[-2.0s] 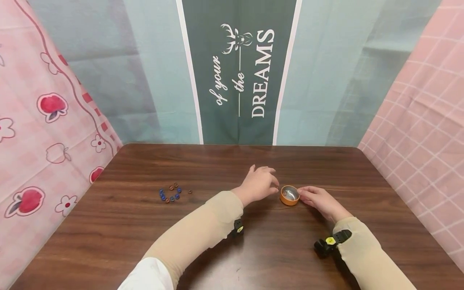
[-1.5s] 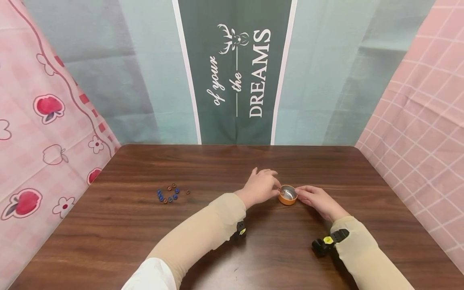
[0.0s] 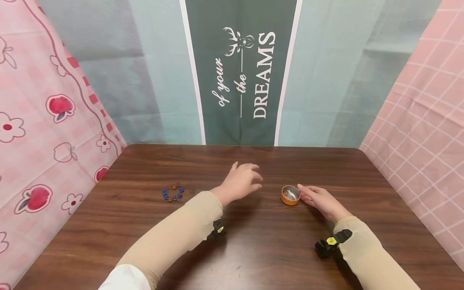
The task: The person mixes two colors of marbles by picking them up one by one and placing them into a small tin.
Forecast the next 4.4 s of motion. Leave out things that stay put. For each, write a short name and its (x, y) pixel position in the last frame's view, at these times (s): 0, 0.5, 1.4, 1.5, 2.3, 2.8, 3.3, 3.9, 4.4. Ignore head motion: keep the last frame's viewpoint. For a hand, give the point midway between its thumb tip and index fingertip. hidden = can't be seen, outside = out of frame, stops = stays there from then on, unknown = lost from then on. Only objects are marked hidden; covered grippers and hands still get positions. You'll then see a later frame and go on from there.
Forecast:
brown marble: (192, 192) (192, 192) (192, 192) (192, 192) (192, 190) (192, 190) (193, 190) (190, 187) (190, 181)
left hand: (267, 186) (252, 184) (205, 180) (201, 180) (195, 189) (195, 191) (195, 191) (192, 187) (193, 183)
right hand: (305, 190) (303, 185) (299, 194) stops

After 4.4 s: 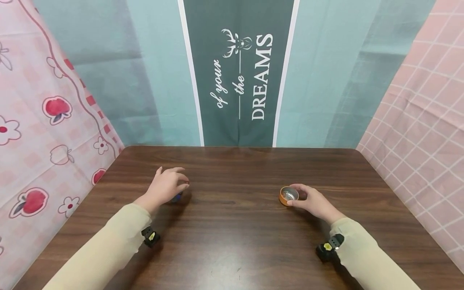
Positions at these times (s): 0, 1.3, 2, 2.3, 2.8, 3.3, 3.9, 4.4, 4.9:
brown marble: (188, 184) (193, 179) (199, 179) (201, 178) (208, 179) (211, 179) (212, 180) stops
left hand: (191, 187) (196, 181) (202, 180) (205, 180) (211, 181) (215, 181) stops

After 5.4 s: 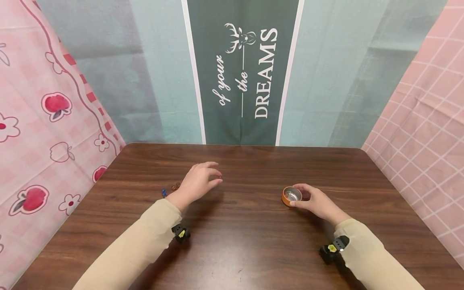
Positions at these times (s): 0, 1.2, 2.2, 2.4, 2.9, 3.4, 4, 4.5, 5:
brown marble: (221, 179) (230, 179) (237, 179) (240, 179) (243, 178) (248, 180) (254, 181) (263, 184) (268, 187)
left hand: (225, 180) (235, 180) (242, 181) (244, 181) (248, 180) (253, 181) (259, 183) (268, 186) (273, 189)

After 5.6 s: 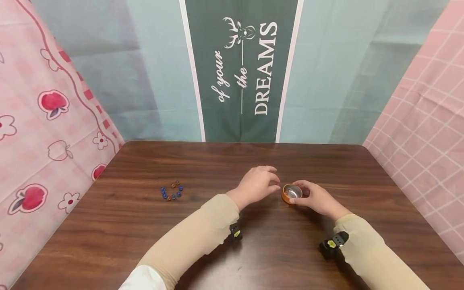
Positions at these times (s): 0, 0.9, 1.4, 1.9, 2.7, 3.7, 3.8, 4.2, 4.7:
brown marble: (279, 185) (290, 190) (294, 193) hidden hidden hidden hidden hidden hidden
left hand: (285, 187) (297, 192) (293, 193) (274, 192) (247, 188) (224, 182) (222, 181) (212, 180) (199, 183)

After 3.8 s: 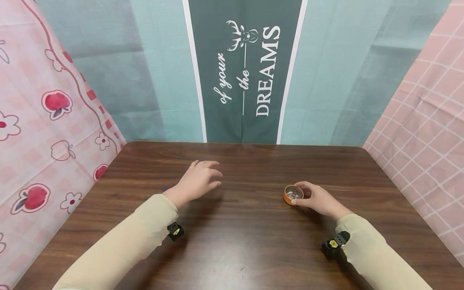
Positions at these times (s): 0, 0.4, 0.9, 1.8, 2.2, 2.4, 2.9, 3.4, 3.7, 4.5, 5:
brown marble: (172, 199) (172, 199) (172, 199) (172, 199) (172, 199) (172, 199) (172, 199) (172, 197) (173, 197) (172, 194) (177, 189)
left hand: (225, 182) (215, 181) (202, 184) (178, 192) (176, 196) (175, 198) (173, 199) (174, 199) (174, 201) (173, 198) (179, 194)

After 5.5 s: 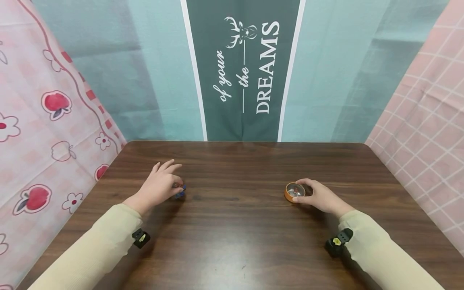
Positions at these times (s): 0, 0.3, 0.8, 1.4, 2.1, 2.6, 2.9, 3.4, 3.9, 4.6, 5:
brown marble: (182, 187) (186, 184) (195, 182) (203, 179) (213, 179) (219, 179) (222, 178) (228, 177) (234, 177) (241, 178) (245, 179)
left hand: (184, 191) (188, 189) (198, 186) (206, 183) (215, 182) (222, 182) (225, 181) (231, 181) (237, 180) (245, 180) (249, 182)

